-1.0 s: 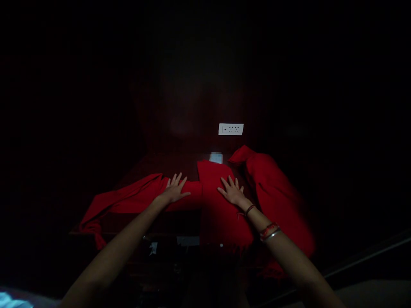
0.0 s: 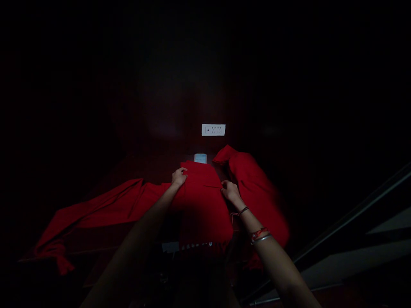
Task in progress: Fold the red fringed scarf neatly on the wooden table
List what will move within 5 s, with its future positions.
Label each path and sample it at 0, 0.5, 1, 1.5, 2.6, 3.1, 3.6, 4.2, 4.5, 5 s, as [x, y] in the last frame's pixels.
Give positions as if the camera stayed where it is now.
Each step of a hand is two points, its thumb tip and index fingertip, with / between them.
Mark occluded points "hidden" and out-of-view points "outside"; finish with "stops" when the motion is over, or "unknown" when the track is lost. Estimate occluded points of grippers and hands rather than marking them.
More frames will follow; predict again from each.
red fringed scarf: [203, 198] [203, 200] [200, 203] [202, 200] [201, 200] [193, 198] [195, 198] [198, 200] [201, 200] [201, 199]
left hand: [186, 175]/[187, 170] [176, 193]/[174, 182] [174, 205]/[173, 196] [187, 207]/[188, 192] [152, 191]/[154, 183] [86, 196]/[83, 192] [93, 151]/[81, 149] [158, 207]/[159, 206] [187, 190]/[185, 180] [164, 182]/[168, 174]
right hand: [223, 189]/[221, 184] [209, 198]/[206, 186] [196, 194]/[196, 186] [190, 184]/[189, 178] unknown

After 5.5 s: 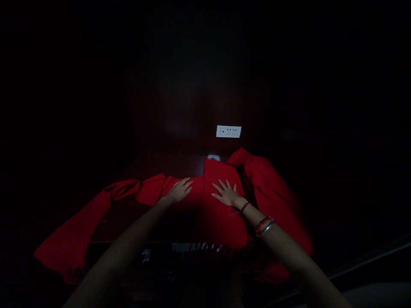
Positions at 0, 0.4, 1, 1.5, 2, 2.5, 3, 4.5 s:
red fringed scarf: [215, 204] [212, 203] [213, 203] [213, 203] [205, 197] [199, 202] [211, 204] [215, 200]
left hand: [191, 188]/[193, 182] [184, 188]/[187, 181] [191, 195]/[193, 185] [198, 197]/[201, 187] [102, 204]/[99, 199] [181, 154]/[188, 145] [168, 203]/[166, 182] [189, 193]/[184, 180]
right hand: [212, 194]/[213, 184] [208, 195]/[209, 184] [210, 197]/[211, 184] [217, 206]/[215, 194] [179, 209]/[177, 194] [191, 163]/[192, 150] [214, 199]/[209, 178] [224, 182]/[222, 179]

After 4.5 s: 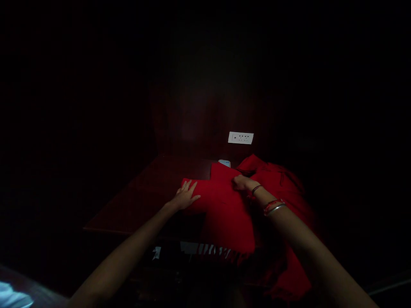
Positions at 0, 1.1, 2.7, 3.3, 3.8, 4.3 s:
red fringed scarf: [225, 205] [227, 207] [196, 205] [201, 207] [214, 210] [215, 210]
left hand: [200, 196]/[196, 183] [200, 186]/[199, 183] [172, 184]/[173, 182] [182, 171]/[179, 167] [186, 175]/[185, 171] [185, 166]/[184, 163]
right hand: [235, 188]/[233, 185] [250, 197]/[250, 197] [223, 184]/[222, 182] [195, 206]/[191, 196] [208, 211]/[202, 197] [206, 222]/[197, 209]

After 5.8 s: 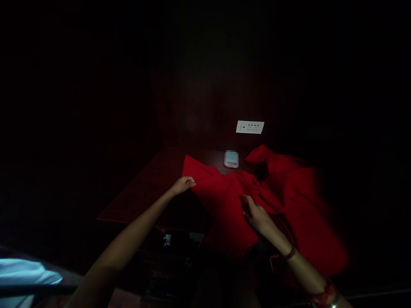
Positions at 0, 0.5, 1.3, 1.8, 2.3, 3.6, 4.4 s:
left hand: [196, 184]/[193, 186] [189, 180]/[189, 180] [204, 174]/[203, 168] [192, 161]/[191, 160] [193, 162]/[189, 155] [206, 176]/[205, 173] [199, 171]/[198, 165]
right hand: [245, 211]/[242, 197] [255, 213]/[246, 199] [214, 197]/[214, 184] [215, 171]/[213, 173] [215, 174]/[214, 173] [220, 174]/[219, 174] [216, 169]/[216, 166]

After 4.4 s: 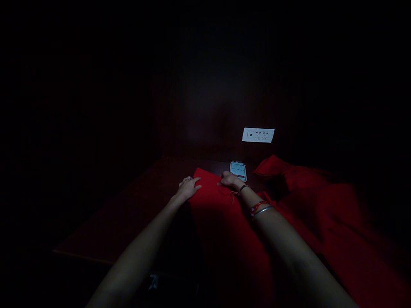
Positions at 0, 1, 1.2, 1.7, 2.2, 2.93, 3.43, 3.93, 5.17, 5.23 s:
red fringed scarf: [228, 228] [237, 235] [238, 235] [234, 232] [235, 229] [231, 227] [229, 228] [232, 229] [239, 234] [238, 235]
left hand: [199, 184]/[199, 177] [194, 182]/[196, 177] [193, 173]/[195, 168] [195, 170]/[190, 165] [200, 167]/[198, 167] [194, 187]/[186, 173] [191, 189]/[185, 172] [187, 200]/[187, 178] [209, 199]/[212, 187] [212, 207]/[216, 194]
right hand: [219, 183]/[219, 179] [212, 238]/[204, 214] [211, 244]/[202, 221] [214, 221]/[208, 199] [214, 226]/[208, 207] [219, 181]/[218, 178] [218, 188]/[217, 176] [231, 185]/[228, 177] [222, 207]/[219, 193] [227, 199]/[226, 188]

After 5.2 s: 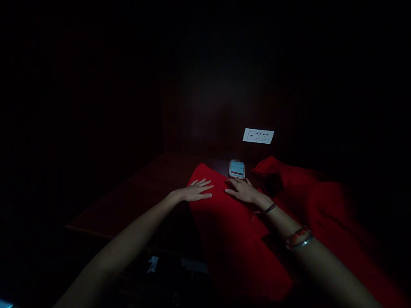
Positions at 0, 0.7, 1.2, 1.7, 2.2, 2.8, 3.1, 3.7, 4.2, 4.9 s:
red fringed scarf: [234, 224] [238, 220] [232, 222] [228, 220] [225, 216] stops
right hand: [225, 192]/[225, 183] [267, 187]/[267, 185] [230, 192]/[230, 187] [228, 183]/[225, 177] unknown

